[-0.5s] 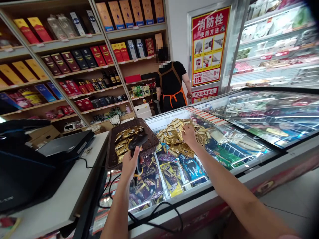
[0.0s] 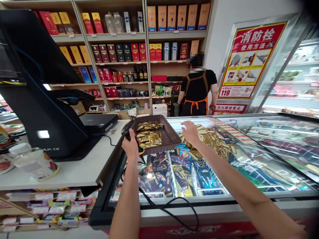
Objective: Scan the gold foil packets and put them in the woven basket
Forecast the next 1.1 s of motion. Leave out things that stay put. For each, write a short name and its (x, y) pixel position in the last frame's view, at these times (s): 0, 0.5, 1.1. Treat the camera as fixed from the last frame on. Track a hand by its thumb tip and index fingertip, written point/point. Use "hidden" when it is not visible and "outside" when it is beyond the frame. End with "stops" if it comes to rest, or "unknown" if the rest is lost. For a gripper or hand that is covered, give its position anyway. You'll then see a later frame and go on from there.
black handheld barcode scanner: (149, 132) (134, 130) (164, 138)
right hand: (182, 128)/(179, 126) (154, 144)/(153, 135) (199, 130)/(202, 133)

